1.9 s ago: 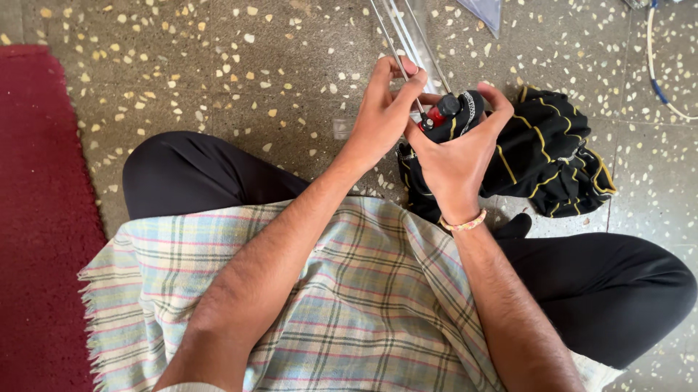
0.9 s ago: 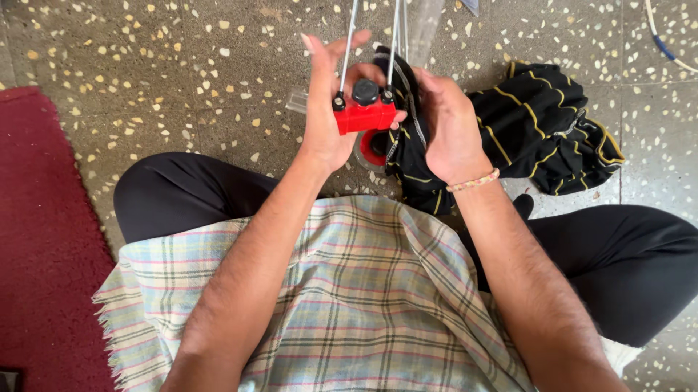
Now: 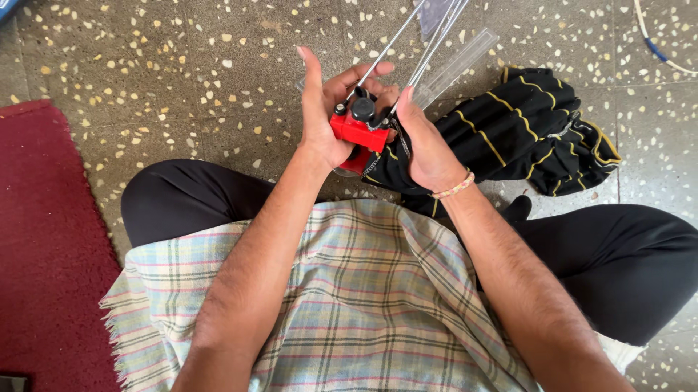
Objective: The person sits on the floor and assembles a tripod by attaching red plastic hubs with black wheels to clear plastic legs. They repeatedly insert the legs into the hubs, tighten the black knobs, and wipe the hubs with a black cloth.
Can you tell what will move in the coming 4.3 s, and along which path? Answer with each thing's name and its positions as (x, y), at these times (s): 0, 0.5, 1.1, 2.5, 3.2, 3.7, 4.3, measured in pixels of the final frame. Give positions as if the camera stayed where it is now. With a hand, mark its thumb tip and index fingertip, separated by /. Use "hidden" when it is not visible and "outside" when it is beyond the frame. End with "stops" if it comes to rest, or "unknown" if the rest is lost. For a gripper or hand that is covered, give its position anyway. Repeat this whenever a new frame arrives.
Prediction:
mini drafter with red hubs and metal rods: (364, 107) (373, 105) (366, 109) (365, 105) (372, 91) (375, 104) (373, 110)
black cloth with yellow stripes: (507, 133) (506, 131) (505, 132) (493, 132) (489, 132) (489, 136) (499, 138)
left hand: (294, 51)/(387, 68) (300, 48)/(385, 72) (296, 45)/(386, 74) (334, 53)/(360, 68) (302, 48)/(354, 67) (314, 71)/(355, 83) (315, 73)/(355, 94)
right hand: (409, 90)/(368, 99) (428, 80)/(390, 102) (416, 82)/(386, 125) (381, 161)/(380, 115) (367, 145)/(355, 105) (357, 166)/(365, 109) (362, 176)/(370, 118)

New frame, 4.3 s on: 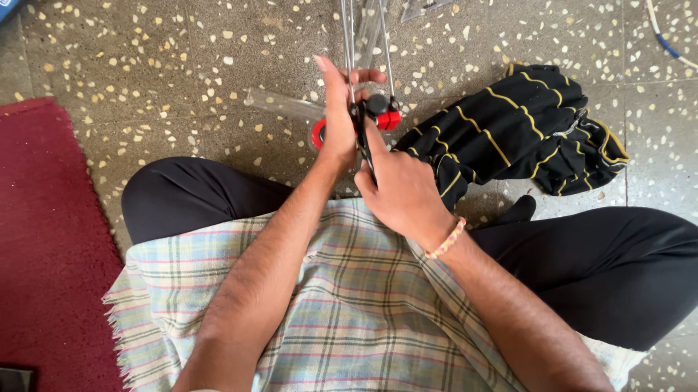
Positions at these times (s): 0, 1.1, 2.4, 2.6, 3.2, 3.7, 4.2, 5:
mini drafter with red hubs and metal rods: (376, 102) (381, 90) (379, 96) (367, 99) (372, 101) (364, 90) (357, 95) (370, 104)
left hand: (315, 63)/(357, 85) (323, 54)/(369, 76) (317, 54)/(385, 78) (324, 59)/(392, 82) (321, 58)/(365, 86) (305, 40)/(345, 75) (316, 50)/(373, 73) (322, 52)/(378, 83)
right hand: (364, 171)/(373, 111) (362, 152)/(357, 102) (367, 148)/(362, 121) (375, 117)/(367, 119) (387, 122)/(386, 116) (404, 103)/(399, 90) (374, 109)/(377, 91) (386, 104)/(405, 93)

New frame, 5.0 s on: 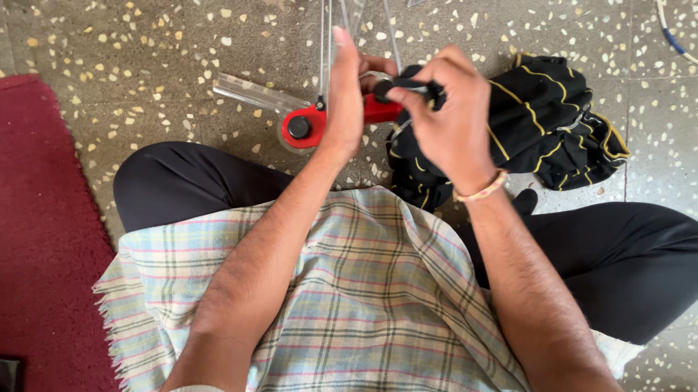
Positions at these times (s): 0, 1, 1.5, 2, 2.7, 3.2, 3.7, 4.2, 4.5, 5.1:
mini drafter with red hubs and metal rods: (377, 94) (373, 90) (380, 90) (376, 94) (376, 102) (371, 30) (365, 21) (389, 24) (408, 23) (443, 25)
black cloth with yellow stripes: (518, 125) (519, 120) (526, 119) (516, 125) (515, 123) (532, 109) (523, 107) (525, 107) (528, 102) (550, 115)
left hand: (331, 38)/(386, 72) (323, 36)/(381, 68) (330, 43)/(385, 72) (327, 40)/(379, 73) (337, 47)/(374, 79) (351, 51)/(367, 99) (349, 52)/(376, 96) (366, 63)/(364, 98) (379, 74)/(365, 107) (384, 80)/(368, 107)
right hand: (394, 93)/(414, 82) (405, 80)/(438, 43) (414, 82)/(450, 39) (403, 90)/(399, 61) (437, 79)/(425, 62) (405, 112)/(400, 128) (403, 74)/(392, 89) (393, 113)/(390, 126) (435, 46)/(419, 58) (446, 68)/(432, 83)

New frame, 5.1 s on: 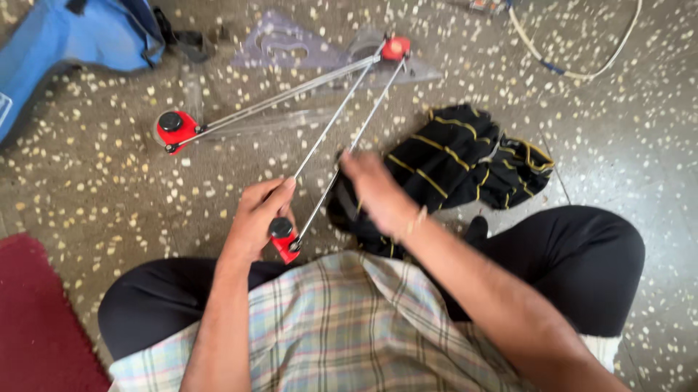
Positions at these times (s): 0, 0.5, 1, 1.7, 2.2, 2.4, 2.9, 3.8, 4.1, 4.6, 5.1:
mini drafter with red hubs and metal rods: (327, 128) (350, 119) (346, 112) (342, 106) (318, 110) (320, 100) (316, 96) (324, 112) (332, 112) (318, 125) (299, 118)
black cloth with yellow stripes: (447, 169) (457, 160) (454, 156) (448, 157) (432, 167) (419, 175) (416, 168) (415, 168) (430, 170) (414, 151) (407, 155)
left hand: (292, 183)/(285, 208) (298, 186)/(289, 210) (301, 179)/(290, 205) (310, 170)/(303, 197) (238, 162)/(291, 181) (226, 178)/(277, 177) (228, 186)/(272, 189) (237, 175)/(280, 201) (253, 171)/(283, 206) (266, 180)/(266, 209) (266, 180)/(260, 192)
right hand: (348, 154)/(344, 166) (396, 99)/(386, 116) (389, 83)/(382, 89) (365, 110)/(366, 120) (328, 172)/(336, 169) (283, 212)/(273, 201) (308, 161)/(290, 163) (266, 195)/(259, 190) (304, 186)/(285, 188) (381, 61)/(371, 60) (387, 94)/(365, 121)

